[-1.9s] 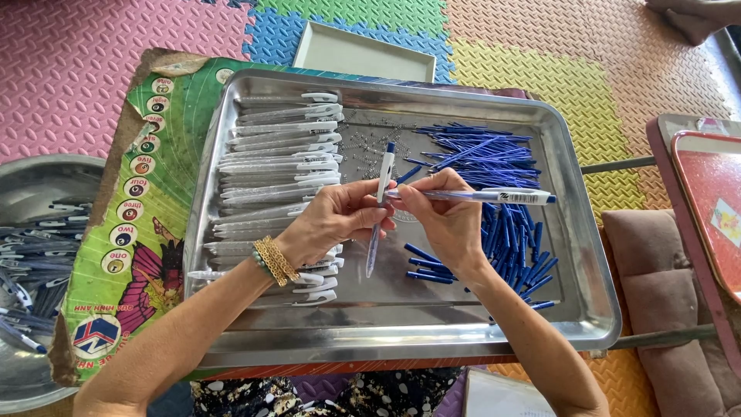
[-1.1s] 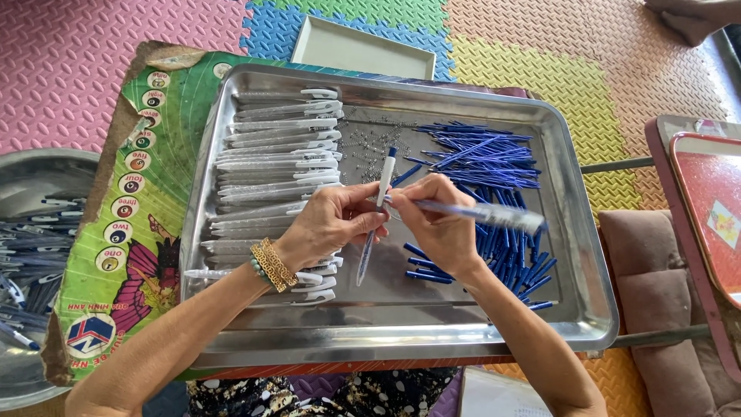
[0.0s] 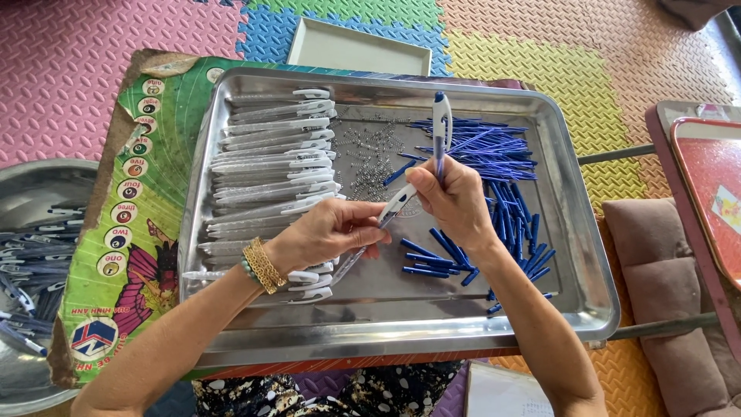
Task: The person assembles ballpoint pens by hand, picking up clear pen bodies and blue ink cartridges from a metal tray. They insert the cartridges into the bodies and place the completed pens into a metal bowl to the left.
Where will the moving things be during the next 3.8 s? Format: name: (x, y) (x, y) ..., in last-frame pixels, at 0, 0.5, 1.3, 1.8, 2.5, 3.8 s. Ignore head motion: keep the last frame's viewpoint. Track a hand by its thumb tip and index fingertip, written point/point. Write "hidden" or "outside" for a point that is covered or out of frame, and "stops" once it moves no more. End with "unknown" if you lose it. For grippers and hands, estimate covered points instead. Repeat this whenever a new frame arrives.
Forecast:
blue and white ballpoint pen: (440, 148) (592, 100) (451, 162) (477, 145) (529, 128) (517, 132)
clear pen body with white clip: (373, 232) (367, 236) (381, 139) (277, 120) (257, 190) hidden
left hand: (379, 236)/(394, 208) (378, 243)/(396, 212) (392, 170)/(395, 170) (301, 111)/(275, 152) (264, 195)/(272, 186) (197, 328)/(208, 253)
right hand: (410, 175)/(412, 189) (561, 107)/(540, 143) (429, 164)/(409, 175) (449, 149)/(438, 156) (521, 129)/(520, 123) (506, 133)/(501, 126)

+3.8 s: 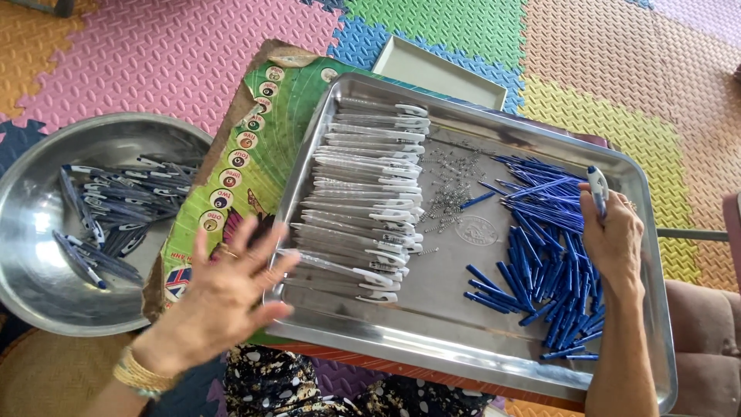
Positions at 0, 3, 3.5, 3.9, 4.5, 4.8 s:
blue and white ballpoint pen: (599, 197) (636, 219) (616, 206) (586, 208) (576, 206) (574, 205)
bunch of blue and white pens: hidden (66, 256) (274, 178) (298, 176) stops
left hand: (282, 311)/(301, 244) (88, 222)/(85, 257) (287, 195)/(266, 143) (296, 180)/(277, 154) (327, 179)/(309, 161) (328, 167)/(316, 164)
right hand: (587, 195)/(581, 186) (619, 198)/(597, 196) (600, 190)/(580, 191) (577, 192)/(561, 188) (568, 194)/(554, 187) (568, 194)/(553, 189)

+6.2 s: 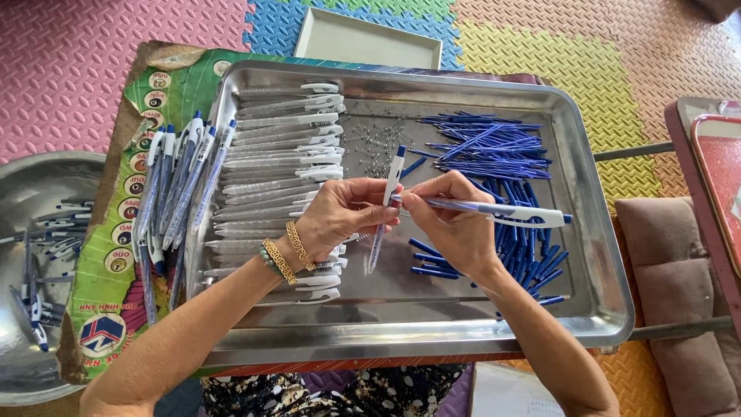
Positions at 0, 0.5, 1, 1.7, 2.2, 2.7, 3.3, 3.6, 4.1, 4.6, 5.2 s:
blue and white ballpoint pen: (482, 208) (478, 203) (472, 203) (484, 194) (606, 130) (502, 154) (520, 137) (527, 129) (556, 117) (548, 120) (573, 148)
clear pen body with white clip: (386, 208) (382, 212) (380, 214) (380, 228) (376, 231) (369, 223) (340, 143) (324, 133) hidden hidden hidden
thin blue ink cartridge: hidden hidden hidden hidden (438, 180) (442, 172) (459, 149) (462, 147) hidden hidden hidden
left hand: (397, 214)/(400, 189) (394, 211)/(398, 191) (392, 209)/(394, 189) (392, 229)/(401, 212) (391, 237)/(402, 217) (382, 228)/(392, 210) (364, 160)/(369, 161) (351, 153)/(356, 154) (271, 222)/(279, 199) (206, 182)/(185, 166) (219, 176)/(216, 154)
right hand: (405, 201)/(413, 192) (400, 195)/(406, 193) (395, 193)/(404, 197) (437, 176)/(418, 172) (564, 122)/(554, 135) (475, 160)/(455, 160) (496, 126)/(477, 135) (505, 122)/(485, 130) (544, 119)/(569, 102) (531, 120)/(536, 109) (567, 121)/(509, 134)

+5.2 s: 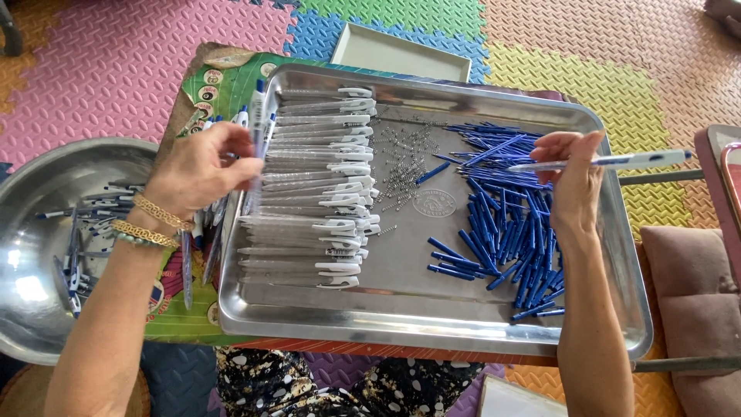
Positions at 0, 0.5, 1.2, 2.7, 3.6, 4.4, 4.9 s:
blue and white ballpoint pen: (600, 162) (538, 190) (514, 200) (506, 212) (496, 212) (515, 162) (611, 129)
clear pen body with white clip: (255, 145) (403, 188) (417, 207) (411, 206) (404, 210) (405, 231) (392, 227)
left hand: (262, 165)/(260, 146) (407, 186)/(417, 162) (422, 206)/(433, 185) (415, 203)/(428, 187) (413, 208)/(418, 190) (418, 228)/(433, 212) (396, 224)/(413, 212)
right hand: (595, 135)/(536, 146) (461, 185)/(472, 177) (439, 188)/(450, 186) (434, 193)/(444, 193) (426, 199)/(436, 200) (460, 176)/(446, 175) (582, 140)/(562, 156)

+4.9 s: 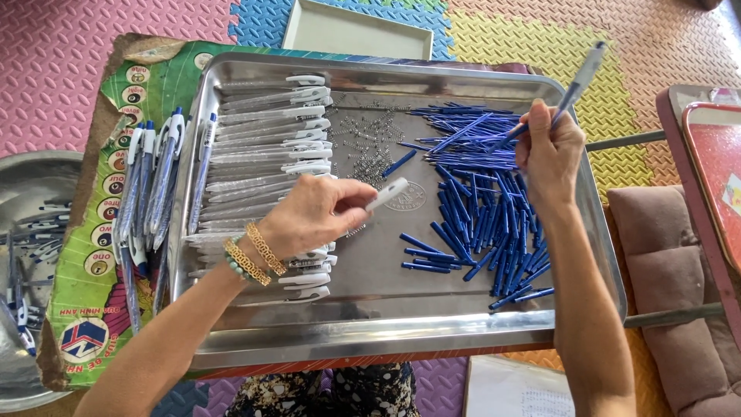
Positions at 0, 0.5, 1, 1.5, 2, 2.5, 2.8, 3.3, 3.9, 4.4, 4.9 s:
blue and white ballpoint pen: (572, 93) (455, 124) (467, 122) (452, 135) (442, 152) (527, 126) (531, 119) (505, 128) (544, 147) (484, 196) (471, 200)
clear pen body with white clip: (359, 217) (372, 136) (307, 121) (290, 151) (272, 177) hidden hidden hidden hidden hidden hidden
clear pen body with white clip: hidden hidden hidden hidden hidden hidden hidden hidden (216, 177) (374, 194) (374, 197)
thin blue ink cartridge: hidden hidden (401, 146) (391, 154) (393, 171) (484, 134) hidden hidden hidden hidden hidden
left hand: (363, 213)/(380, 198) (399, 161)/(397, 160) (328, 132)/(305, 134) (298, 156)/(308, 146) (352, 176)/(355, 162) (366, 170)/(355, 162) (167, 128)/(166, 113) (146, 180)/(129, 171) (221, 168)/(223, 130) (382, 207)/(387, 177) (384, 209)/(384, 183)
right hand: (544, 107)/(526, 125) (430, 136)/(408, 139) (437, 149)/(427, 143) (424, 166)/(413, 156) (427, 172)/(416, 167) (510, 142)/(510, 123) (515, 129)/(524, 109) (490, 142)/(485, 123) (519, 127)/(465, 154) (391, 190)/(404, 180) (386, 193)/(399, 190)

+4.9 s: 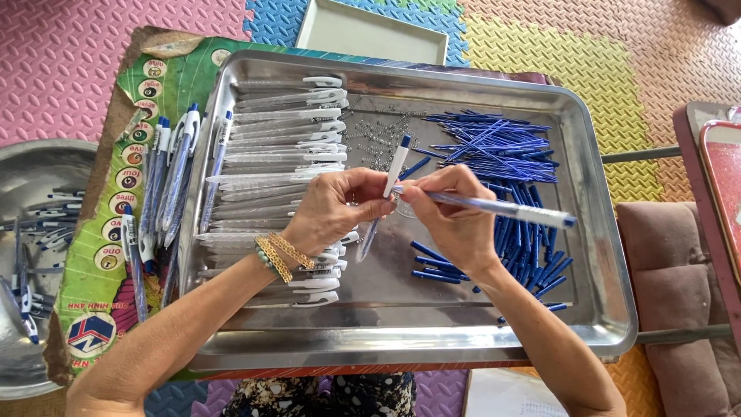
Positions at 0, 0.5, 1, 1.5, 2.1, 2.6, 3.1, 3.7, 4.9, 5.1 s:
blue and white ballpoint pen: (484, 205) (502, 269) (517, 141) (568, 118) (582, 117) (574, 125) (556, 128) (582, 109) (525, 197) (519, 208)
clear pen body with white clip: (386, 197) (381, 203) (382, 245) (371, 237) (320, 173) (292, 150) hidden hidden hidden hidden
clear pen body with white clip: hidden hidden hidden hidden hidden hidden hidden hidden (326, 183) (387, 191)
thin blue ink cartridge: hidden hidden hidden (464, 157) (478, 144) (474, 145) (461, 157) hidden hidden hidden
left hand: (395, 210)/(396, 183) (393, 210)/(395, 189) (399, 250)/(421, 209) (388, 241)/(406, 205) (346, 174)/(356, 170) (301, 148)/(315, 144) (412, 183)/(414, 174) (205, 126)/(200, 110) (332, 178)/(341, 162) (392, 199)/(401, 173)
right hand: (399, 194)/(412, 192) (426, 206)/(424, 208) (461, 153)/(449, 177) (554, 120)/(554, 121) (536, 119)/(516, 127) (537, 121)/(514, 128) (514, 131)/(493, 140) (578, 124)/(602, 105) (447, 185)/(445, 181) (424, 193)/(431, 183)

